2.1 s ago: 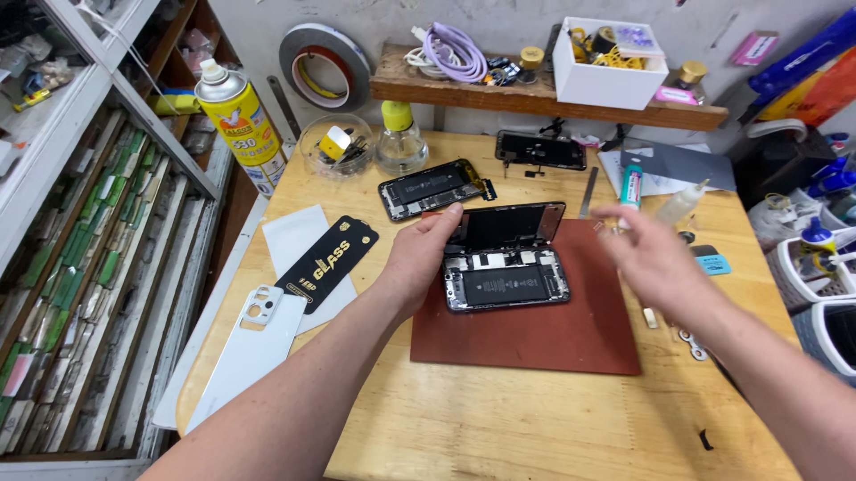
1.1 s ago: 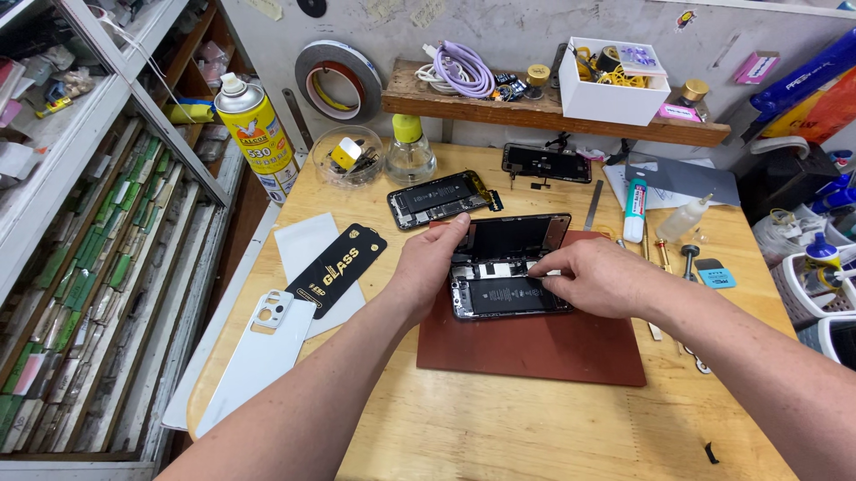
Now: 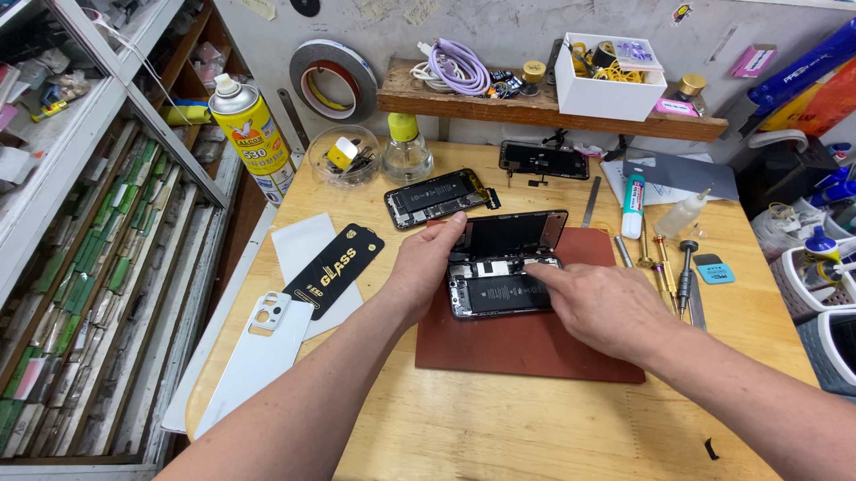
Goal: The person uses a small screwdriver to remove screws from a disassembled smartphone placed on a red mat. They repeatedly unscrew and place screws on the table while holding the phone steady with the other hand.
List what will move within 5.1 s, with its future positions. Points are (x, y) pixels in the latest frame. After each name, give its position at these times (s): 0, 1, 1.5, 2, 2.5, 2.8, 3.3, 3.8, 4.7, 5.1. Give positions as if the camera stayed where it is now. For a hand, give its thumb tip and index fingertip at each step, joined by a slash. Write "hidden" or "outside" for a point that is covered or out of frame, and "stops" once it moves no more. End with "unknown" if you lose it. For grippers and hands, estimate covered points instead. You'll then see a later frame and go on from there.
small metal connector cover plate: hidden hidden hidden hidden hidden (568, 193) (600, 201) (526, 274) hidden hidden
right hand: (552, 286)/(531, 262) (616, 263)/(623, 261) (578, 193)/(588, 193) (543, 174)/(560, 171) (572, 193)/(583, 188) (572, 196)/(583, 192) (605, 202)/(607, 204) (537, 276)/(527, 275) (527, 277)/(524, 269) (529, 279)/(526, 272)

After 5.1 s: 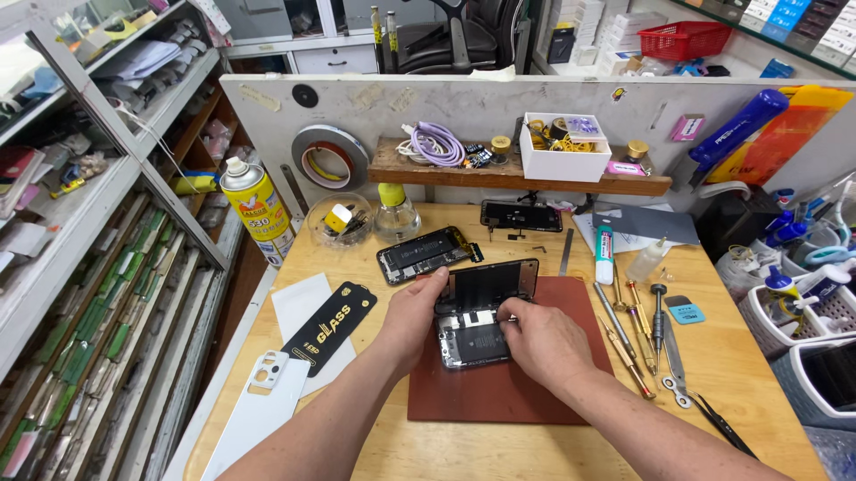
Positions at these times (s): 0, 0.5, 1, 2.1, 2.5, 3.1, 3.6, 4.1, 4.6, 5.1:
left hand: (442, 271)/(455, 280) (442, 272)/(454, 282) (440, 272)/(457, 284) (449, 276)/(463, 267) (457, 300)/(473, 266) (453, 293)/(466, 268) (461, 331)/(476, 264) (462, 323)/(476, 264) stops
right hand: (506, 326)/(504, 320) (504, 327)/(506, 322) (523, 320)/(524, 312) (495, 332)/(493, 318) (491, 329)/(487, 321) (486, 337)/(485, 319) (494, 327)/(491, 312) (488, 319)/(493, 327) (491, 317)/(494, 317) (489, 317)/(481, 308)

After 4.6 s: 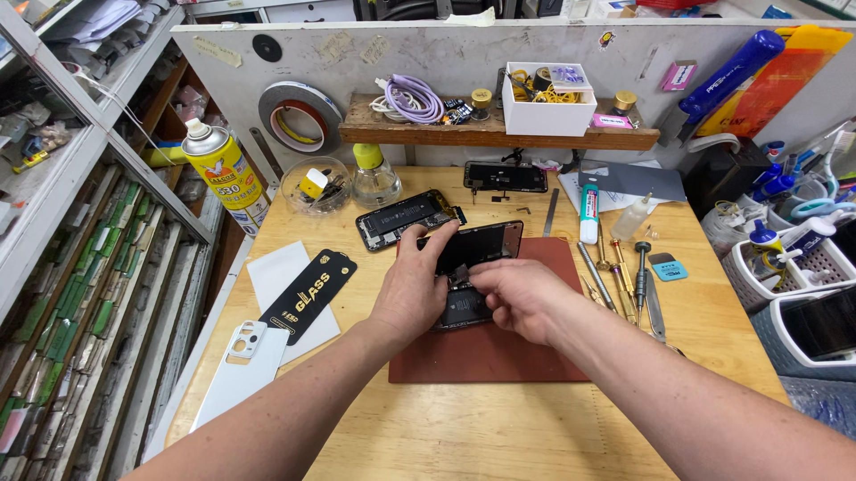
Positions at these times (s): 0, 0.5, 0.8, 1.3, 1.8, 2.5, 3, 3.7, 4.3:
left hand: (441, 281)/(454, 223) (438, 281)/(455, 222) (436, 282)/(455, 221) (436, 289)/(455, 223) (436, 291)/(454, 225) (458, 269)/(439, 230) (456, 282)/(440, 223) (456, 283)/(440, 224) (437, 257)/(427, 227)
right hand: (474, 279)/(477, 278) (471, 278)/(464, 269) (473, 282)/(471, 277) (472, 281)/(470, 280) (474, 285)/(469, 281) (476, 276)/(486, 268) (514, 277)/(508, 272) (492, 281)/(487, 275) (481, 281)/(480, 273)

